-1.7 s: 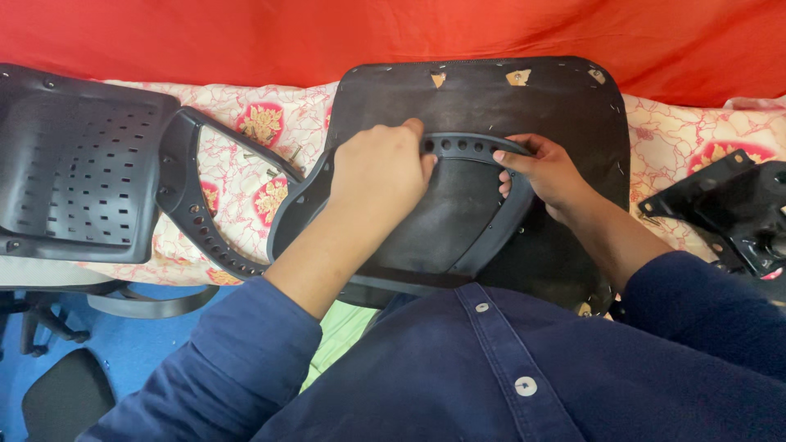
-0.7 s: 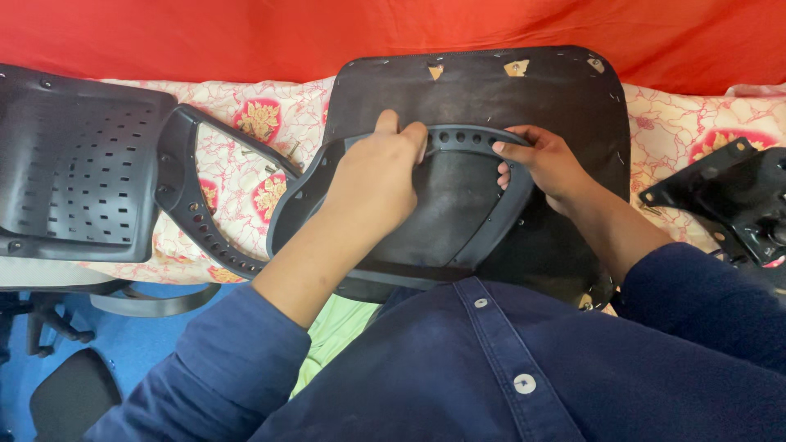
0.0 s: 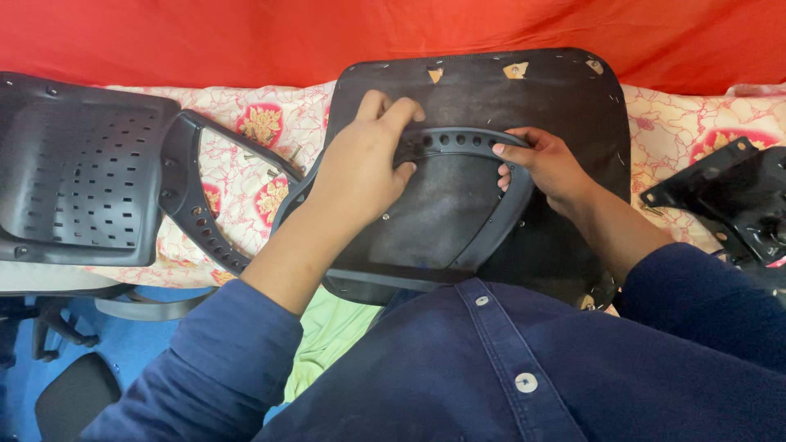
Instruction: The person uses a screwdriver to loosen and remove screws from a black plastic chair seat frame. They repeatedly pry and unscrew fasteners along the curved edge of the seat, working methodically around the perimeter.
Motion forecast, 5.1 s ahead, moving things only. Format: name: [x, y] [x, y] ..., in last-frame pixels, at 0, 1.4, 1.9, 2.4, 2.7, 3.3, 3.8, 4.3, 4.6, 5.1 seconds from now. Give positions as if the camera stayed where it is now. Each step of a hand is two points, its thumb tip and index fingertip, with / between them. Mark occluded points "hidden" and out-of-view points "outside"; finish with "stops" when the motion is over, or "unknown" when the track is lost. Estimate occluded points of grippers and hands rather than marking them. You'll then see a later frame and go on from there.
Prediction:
black-handled screwdriver: [407, 142] [391, 141] [416, 148] [403, 145] [403, 144] [399, 148] [387, 136] [395, 144] [388, 135] [391, 137]
left hand: [407, 164]/[412, 124] [405, 145]/[377, 136] [421, 163]/[414, 144] [417, 159]/[392, 131] [403, 164]/[404, 121] [403, 170]/[397, 130] [414, 140]/[381, 131] [409, 159]/[393, 132] [407, 139]/[380, 123] [406, 150]/[388, 122]

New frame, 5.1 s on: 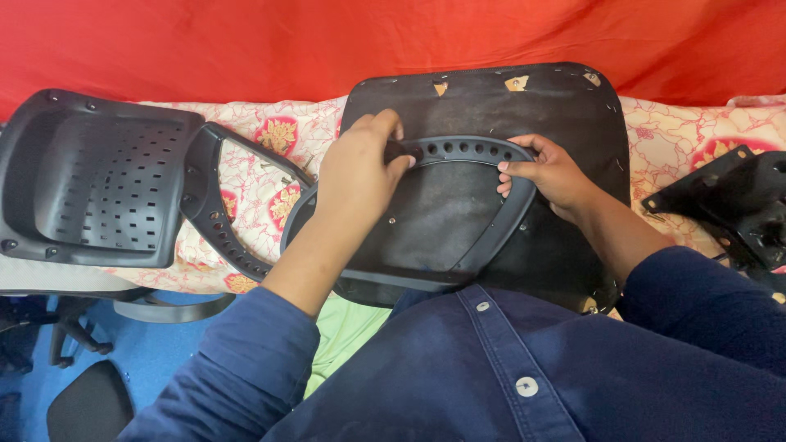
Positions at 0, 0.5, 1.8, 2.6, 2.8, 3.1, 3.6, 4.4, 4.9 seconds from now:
black-handled screwdriver: [397, 150] [402, 154] [398, 153] [386, 159] [372, 156] [382, 157] [377, 154] [389, 143] [378, 136]
left hand: [411, 162]/[393, 137] [401, 174]/[399, 129] [412, 158]/[396, 120] [396, 180]/[387, 142] [395, 159]/[368, 152] [396, 166]/[369, 142] [403, 152]/[377, 147] [417, 146]/[382, 128] [411, 119]/[395, 130]

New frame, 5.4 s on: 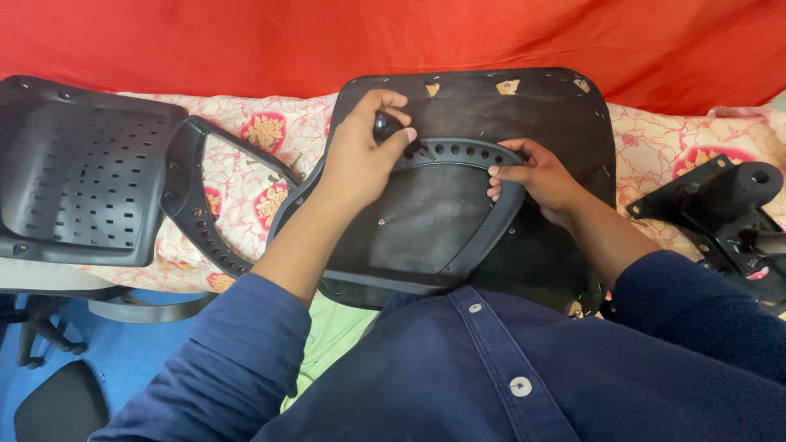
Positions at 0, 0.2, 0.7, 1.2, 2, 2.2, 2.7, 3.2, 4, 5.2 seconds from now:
black-handled screwdriver: [389, 130] [374, 141] [387, 140] [385, 145] [388, 150] [396, 147] [392, 133] [383, 130] [377, 134] [388, 147]
left hand: [413, 133]/[400, 109] [402, 138]/[378, 141] [406, 148]/[387, 110] [388, 126]/[357, 119] [404, 162]/[385, 124] [417, 154]/[412, 111] [418, 128]/[404, 111] [411, 103]/[403, 129] [398, 115]/[378, 115] [407, 160]/[383, 130]

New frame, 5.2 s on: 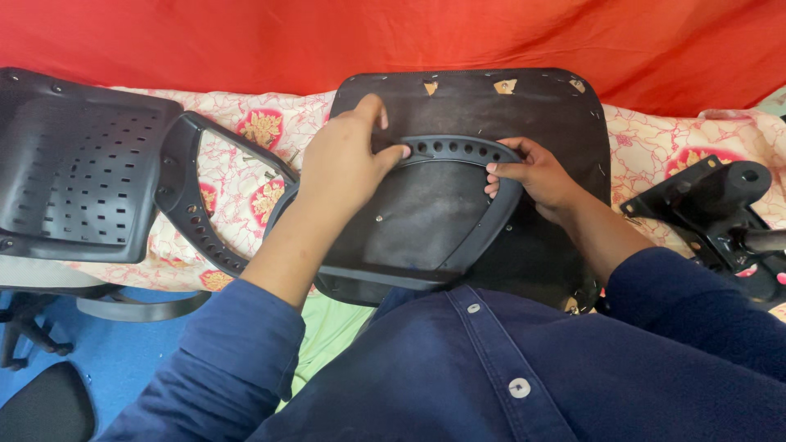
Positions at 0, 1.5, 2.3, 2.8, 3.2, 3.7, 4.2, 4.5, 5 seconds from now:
black-handled screwdriver: [382, 144] [379, 140] [381, 144] [387, 145] [393, 147] [389, 138] [399, 142] [398, 149] [388, 141]
left hand: [400, 156]/[377, 127] [401, 143]/[377, 113] [401, 156]/[380, 122] [407, 158]/[386, 130] [405, 165]/[405, 115] [416, 140]/[386, 118] [427, 141]/[401, 131] [406, 171]/[377, 143] [408, 147]/[382, 121]

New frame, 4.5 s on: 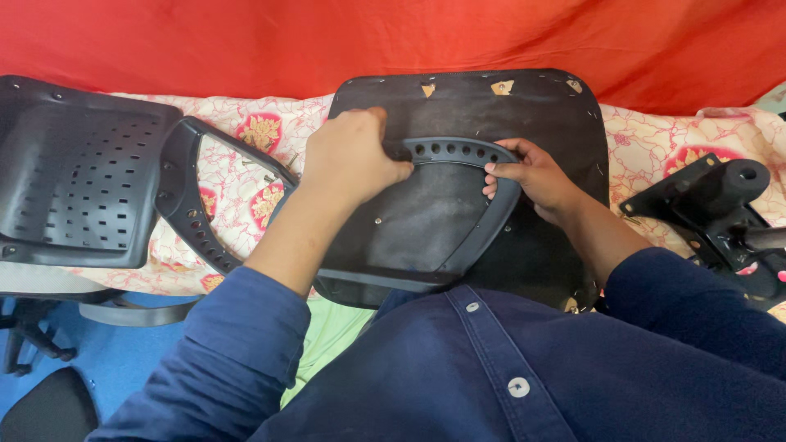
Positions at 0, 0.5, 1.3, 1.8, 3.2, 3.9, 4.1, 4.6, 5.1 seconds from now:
black-handled screwdriver: [394, 150] [385, 142] [393, 136] [404, 130] [387, 109] [380, 116] [386, 119] stops
left hand: [403, 171]/[374, 144] [404, 147]/[379, 123] [414, 134]/[384, 117] [428, 138]/[422, 127] [375, 78]/[392, 84] [393, 93]/[359, 108] [399, 97]/[365, 113] [403, 102]/[367, 118] [405, 98]/[369, 114]

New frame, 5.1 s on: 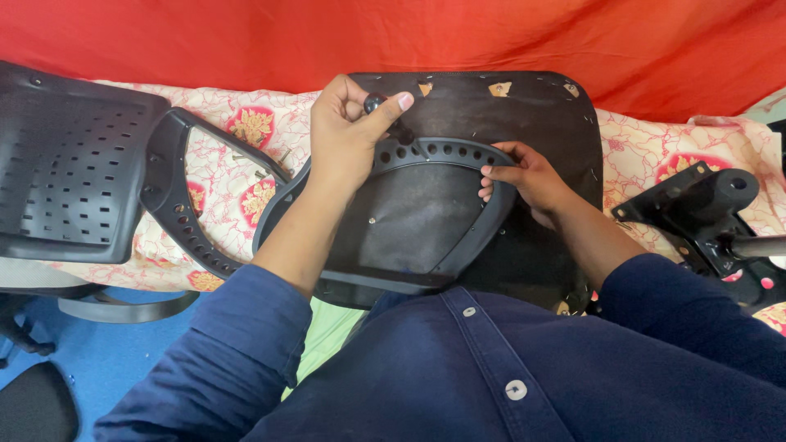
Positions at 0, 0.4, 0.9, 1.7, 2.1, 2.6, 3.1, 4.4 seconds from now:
black-handled screwdriver: [389, 119] [387, 121] [390, 123] [375, 141] [390, 153] [391, 152] [389, 151] hidden
left hand: [403, 97]/[366, 112] [398, 97]/[366, 112] [403, 103]/[367, 117] [404, 124]/[376, 125] [415, 169]/[378, 149] [392, 167]/[383, 141] [384, 168]/[392, 132] [365, 173]/[376, 154]

